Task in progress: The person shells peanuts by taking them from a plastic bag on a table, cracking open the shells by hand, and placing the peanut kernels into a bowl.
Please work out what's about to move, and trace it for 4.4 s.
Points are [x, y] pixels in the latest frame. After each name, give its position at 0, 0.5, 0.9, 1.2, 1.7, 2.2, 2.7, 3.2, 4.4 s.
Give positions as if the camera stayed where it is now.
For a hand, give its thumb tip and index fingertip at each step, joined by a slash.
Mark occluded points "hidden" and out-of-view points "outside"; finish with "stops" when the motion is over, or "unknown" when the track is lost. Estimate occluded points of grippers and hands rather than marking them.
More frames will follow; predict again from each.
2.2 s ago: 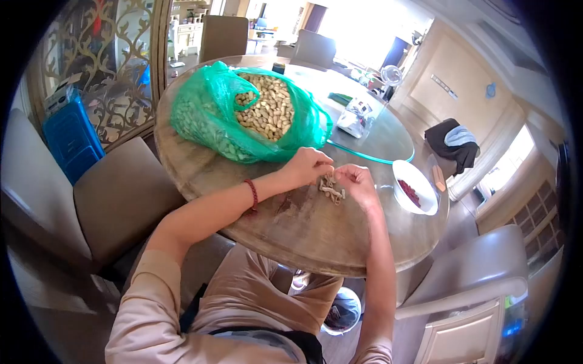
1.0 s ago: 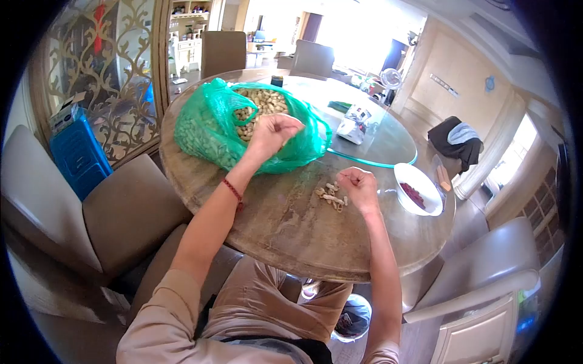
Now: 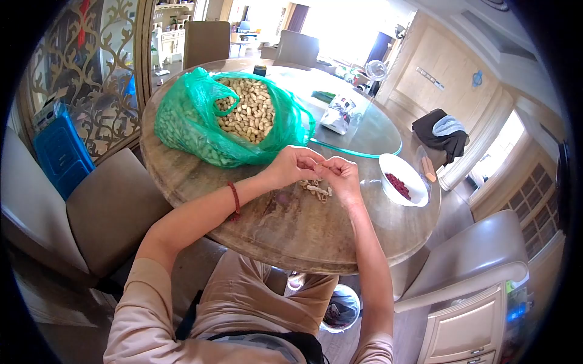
peanut in shell: [321, 166] [319, 164] [319, 163] [321, 158] [323, 154] [320, 162] hidden hidden hidden
left hand: [318, 175]/[323, 163] [317, 172]/[320, 163] [317, 169]/[318, 165] [316, 161]/[318, 157] [318, 163]/[321, 156] [313, 164]/[319, 156] [241, 115]/[243, 111] [244, 121]/[244, 119] [312, 159]/[317, 154]
right hand: [317, 166]/[318, 167] [317, 163]/[319, 167] [322, 162]/[319, 166] [329, 157]/[325, 157] [332, 157]/[328, 153] [327, 165]/[324, 163] [326, 166]/[329, 169] [329, 163]/[332, 166] [324, 160]/[323, 158]

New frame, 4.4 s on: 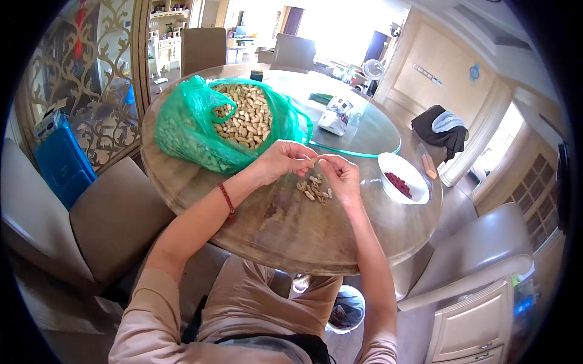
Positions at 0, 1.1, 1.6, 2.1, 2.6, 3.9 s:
left hand: [310, 162]/[315, 157] [312, 161]/[309, 161] [314, 166]/[314, 161] [314, 171]/[313, 166] [311, 160]/[313, 156] [265, 130]/[262, 127]

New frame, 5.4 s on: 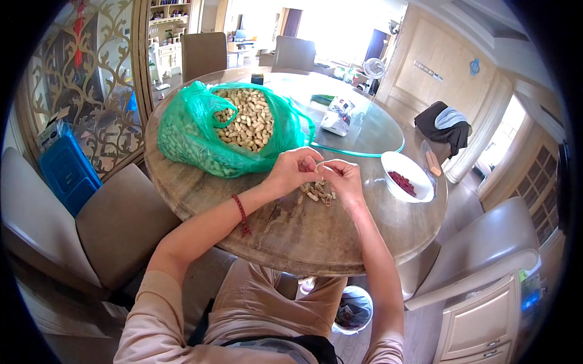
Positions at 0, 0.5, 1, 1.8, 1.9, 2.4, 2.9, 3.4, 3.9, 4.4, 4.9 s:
handful of red peanut kernels: hidden hidden hidden [318, 180] [319, 180] [331, 176] [324, 174] [321, 178] [319, 171] [328, 197] [338, 224]
left hand: [320, 177]/[320, 163] [318, 174]/[321, 166] [318, 172]/[318, 168] [322, 170]/[326, 160] [321, 168]/[324, 158] [302, 168]/[309, 157] [316, 178]/[322, 167] [315, 179]/[314, 175] [311, 170]/[310, 167] [301, 161]/[299, 163] [294, 141]/[301, 135]
right hand: [321, 167]/[318, 168] [318, 167]/[322, 176] [321, 164]/[318, 172] [323, 165]/[316, 165] [322, 166]/[314, 162] [326, 172]/[318, 160] [325, 176]/[318, 159] [322, 179]/[311, 159] [324, 170]/[316, 161] [314, 176]/[311, 176] [322, 224]/[329, 221]

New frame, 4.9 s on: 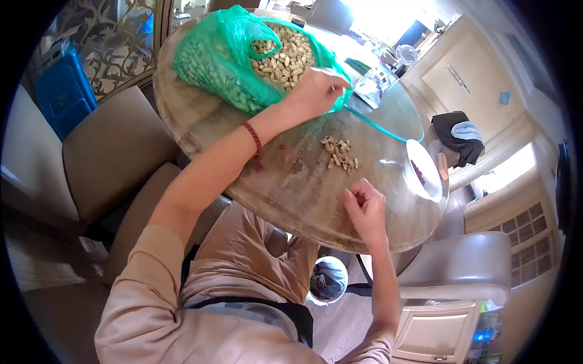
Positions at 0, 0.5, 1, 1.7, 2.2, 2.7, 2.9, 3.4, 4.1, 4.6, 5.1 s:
peanut in shell: hidden hidden hidden hidden hidden hidden [333, 84] [352, 106] [351, 113] [355, 114] [352, 117]
left hand: [342, 97]/[350, 93] [278, 31]/[280, 26] [292, 68]/[294, 67] [298, 82]/[293, 76] [298, 76]/[295, 71] [298, 78]/[300, 71] [329, 86]/[332, 80] [349, 109]/[352, 105] [349, 116]/[351, 114] [351, 120]/[356, 113] [349, 121]/[352, 117]
right hand: [345, 193]/[352, 192] [287, 145]/[293, 144] [441, 170]/[439, 165] [360, 111]/[359, 106] [356, 123]/[355, 118] [356, 122]/[355, 119] [357, 116]/[359, 109] [355, 115]/[353, 109] [344, 121]/[348, 106] [361, 116]/[357, 110] [357, 118]/[349, 118]

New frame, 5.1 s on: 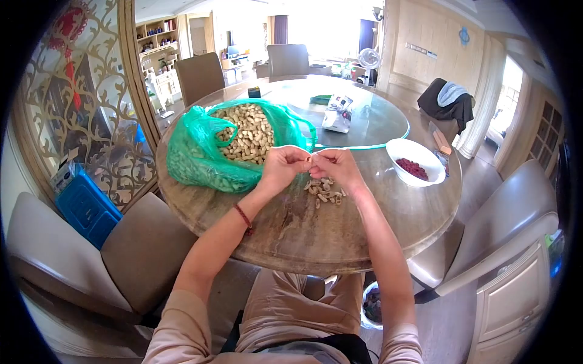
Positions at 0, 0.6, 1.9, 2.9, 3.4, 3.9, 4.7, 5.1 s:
left hand: [310, 163]/[310, 158] [308, 159]/[308, 155] [255, 149]/[250, 145] [308, 160]/[310, 144] [315, 169]/[317, 154] [313, 170]/[316, 159] [309, 165]/[308, 163] [310, 161]/[308, 160]
right hand: [313, 157]/[310, 160] [315, 157]/[309, 160] [330, 160]/[324, 158] [313, 154]/[307, 154] [313, 159]/[314, 165] [313, 162]/[316, 170] [309, 160]/[310, 168] [311, 157]/[312, 166]

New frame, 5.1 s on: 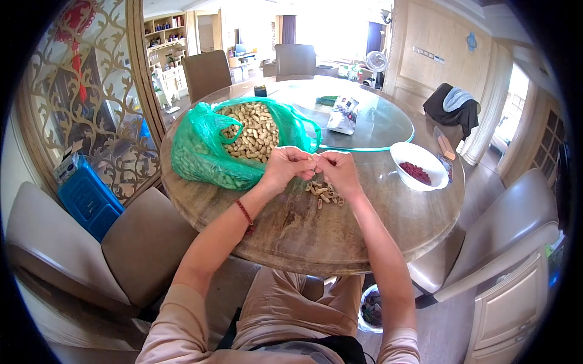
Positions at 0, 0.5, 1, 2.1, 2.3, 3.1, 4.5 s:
peanut in shell: [315, 158] [315, 156] [323, 169] hidden hidden hidden hidden
peanut in shell: hidden hidden hidden hidden hidden [293, 141] [320, 155]
left hand: [313, 161]/[312, 160] [310, 155]/[313, 153] [321, 170]/[325, 163] [299, 148]/[298, 144] [257, 139]/[257, 136] [290, 138]/[294, 139] [317, 164]/[322, 154]
right hand: [315, 157]/[315, 166] [322, 151]/[318, 160] [320, 160]/[316, 165] [329, 166]/[334, 169] [330, 164]/[335, 166] [315, 162]/[316, 157] [320, 157]/[319, 161]

